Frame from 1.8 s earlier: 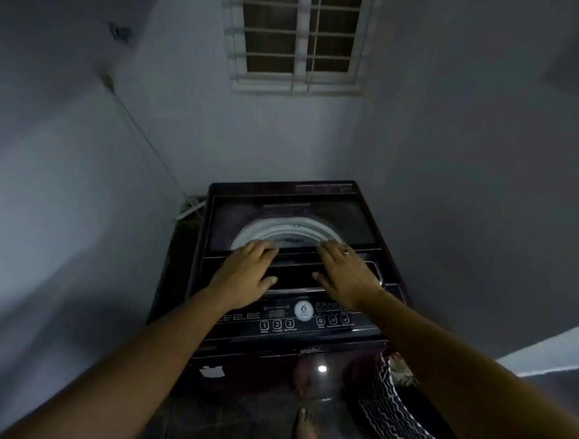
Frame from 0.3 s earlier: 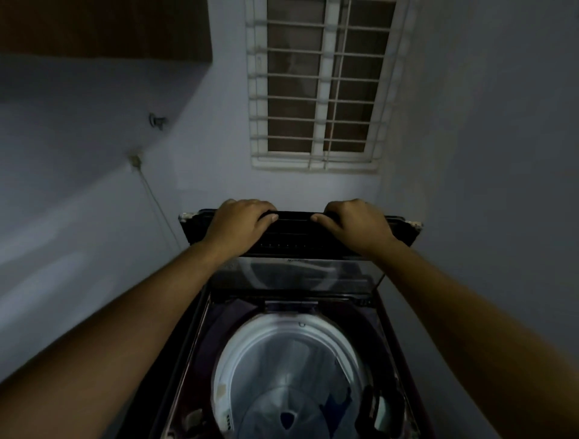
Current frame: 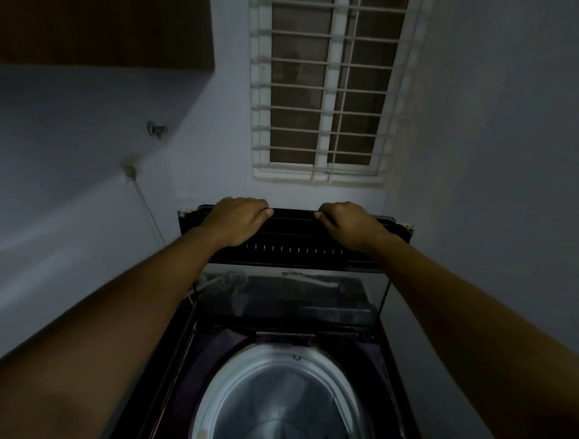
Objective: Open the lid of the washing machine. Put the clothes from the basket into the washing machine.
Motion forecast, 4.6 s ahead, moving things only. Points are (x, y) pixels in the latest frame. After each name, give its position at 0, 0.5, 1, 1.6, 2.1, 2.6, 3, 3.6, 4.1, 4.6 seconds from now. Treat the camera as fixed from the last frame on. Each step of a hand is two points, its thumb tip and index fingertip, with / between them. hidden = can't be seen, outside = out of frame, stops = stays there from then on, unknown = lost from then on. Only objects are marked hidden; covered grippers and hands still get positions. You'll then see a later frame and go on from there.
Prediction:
washing machine lid: (293, 267) (294, 257) (293, 257) (279, 250) stops
left hand: (269, 210)/(259, 222) (277, 197)/(266, 199) (278, 212)/(266, 185) (264, 253)/(252, 215) (304, 345)/(297, 283) outside outside outside outside outside
right hand: (317, 214)/(324, 223) (312, 199)/(319, 208) (306, 208)/(318, 187) (311, 249)/(323, 219) (364, 367)/(388, 327) outside outside outside outside outside

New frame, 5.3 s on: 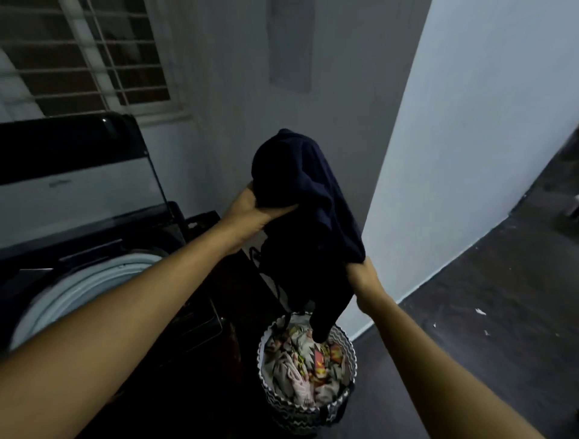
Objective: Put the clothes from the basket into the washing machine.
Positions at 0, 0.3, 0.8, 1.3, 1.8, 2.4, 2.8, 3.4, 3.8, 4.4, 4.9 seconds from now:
dark navy garment: (306, 226) (295, 234) (144, 194) (20, 217) (66, 272) (104, 295) (106, 305) (92, 314) hidden hidden hidden
colourful patterned cloth: (309, 362) (309, 362) (309, 362) (309, 362) (309, 362) (309, 362) (309, 362) (309, 362) (309, 362) (309, 362) (302, 345)
left hand: (295, 207)/(280, 181) (228, 199)/(232, 197) (87, 154)/(110, 164) outside (60, 263)/(62, 242) (83, 294)/(87, 288) (84, 301)/(85, 289) (98, 256)/(104, 246) (215, 230)/(220, 220) (296, 319)/(298, 311) (288, 358)/(287, 345)
right hand: (338, 257)/(333, 256) (346, 218)/(332, 208) (220, 169)/(218, 174) (112, 188)/(109, 190) (122, 252)/(118, 243) (148, 277)/(150, 274) (148, 293)/(144, 286) (143, 251)/(138, 244) (249, 235)/(250, 228) (327, 327)/(326, 323) (306, 338)/(311, 318)

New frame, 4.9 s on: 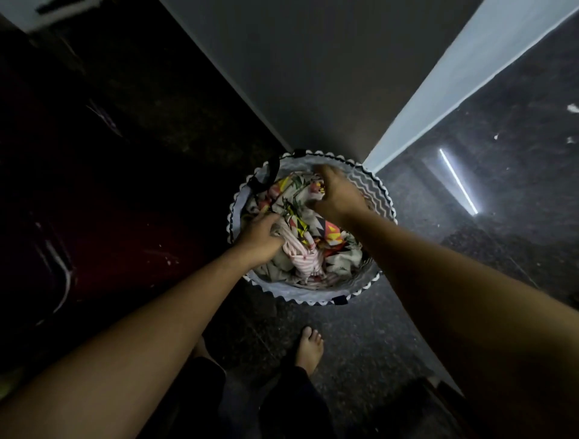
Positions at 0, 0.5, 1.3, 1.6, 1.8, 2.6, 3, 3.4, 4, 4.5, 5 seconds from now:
colourful patterned cloth: (303, 217) (313, 210) (308, 222) (315, 229) (313, 232) hidden hidden hidden hidden hidden hidden
left hand: (281, 236)/(279, 213) (271, 243)/(278, 224) (282, 262)/(275, 245) (310, 253)/(276, 196) (301, 232)/(288, 215) unknown
right hand: (309, 204)/(318, 166) (316, 253)/(317, 251) (335, 221)/(324, 213) (331, 226)/(323, 215) (332, 225)/(324, 217) unknown

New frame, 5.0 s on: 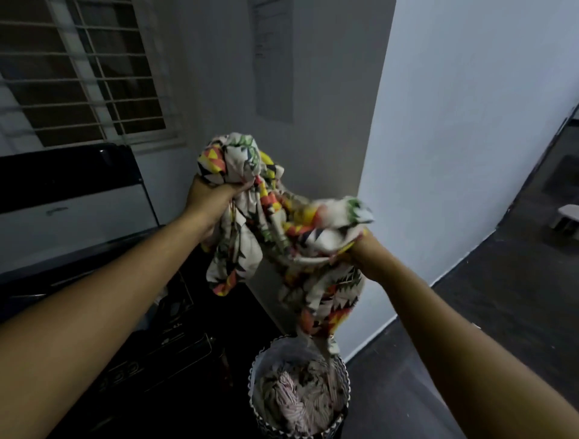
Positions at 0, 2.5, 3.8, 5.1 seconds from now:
colourful patterned cloth: (282, 231) (90, 358) hidden hidden
left hand: (254, 180)/(239, 169) (66, 399)/(73, 398) (239, 281)/(244, 278) (276, 414)/(279, 382)
right hand: (331, 231)/(328, 221) (129, 359)/(139, 357) (279, 284)/(278, 287) (304, 395)/(301, 392)

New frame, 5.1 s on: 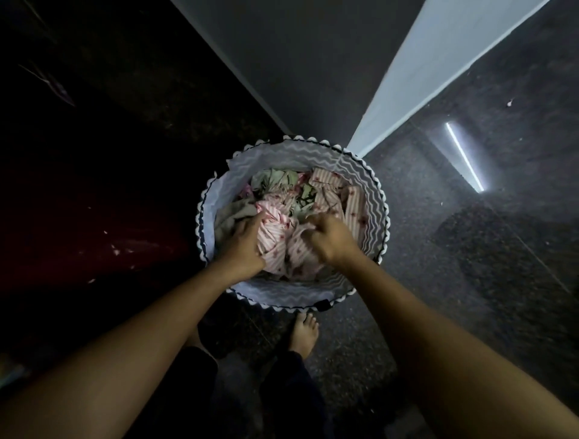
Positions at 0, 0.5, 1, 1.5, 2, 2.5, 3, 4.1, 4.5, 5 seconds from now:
pink striped garment: (291, 235) (316, 223) (297, 181) hidden hidden hidden outside outside stops
left hand: (260, 258)/(263, 210) (299, 254)/(276, 187) (251, 209)/(275, 171) unknown
right hand: (305, 230)/(302, 220) (325, 193)/(330, 210) (326, 326)/(357, 163) unknown

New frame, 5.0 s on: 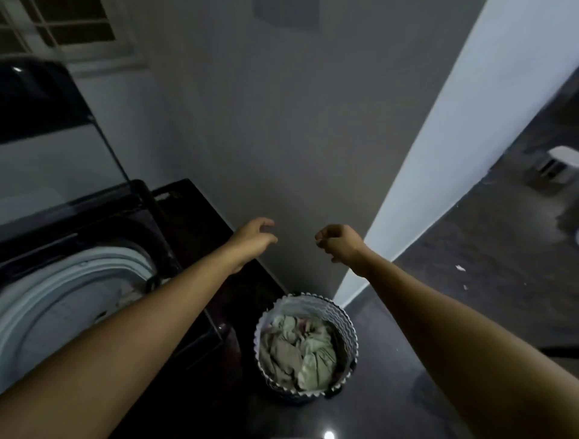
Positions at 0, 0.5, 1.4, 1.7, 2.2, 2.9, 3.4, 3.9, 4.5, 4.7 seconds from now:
beige garment: (281, 356) (281, 356) (327, 346) (309, 343) (310, 347) (321, 292) (230, 223) (10, 236) (49, 322) (67, 336)
left hand: (275, 236)/(273, 219) (298, 317)/(295, 308) (312, 338)/(323, 334) (293, 340)/(293, 335) (293, 353)/(289, 340) (321, 274)/(315, 264) (96, 111)/(136, 140) outside (4, 318)/(11, 304) (30, 343)/(33, 325)
right hand: (321, 245)/(317, 244) (331, 323)/(329, 322) (313, 351)/(313, 346) (332, 334)/(328, 336) (329, 332)/(327, 337) (335, 304)/(340, 288) (256, 199)/(259, 213) (14, 154)/(12, 167) (80, 285)/(82, 284) (103, 298)/(104, 295)

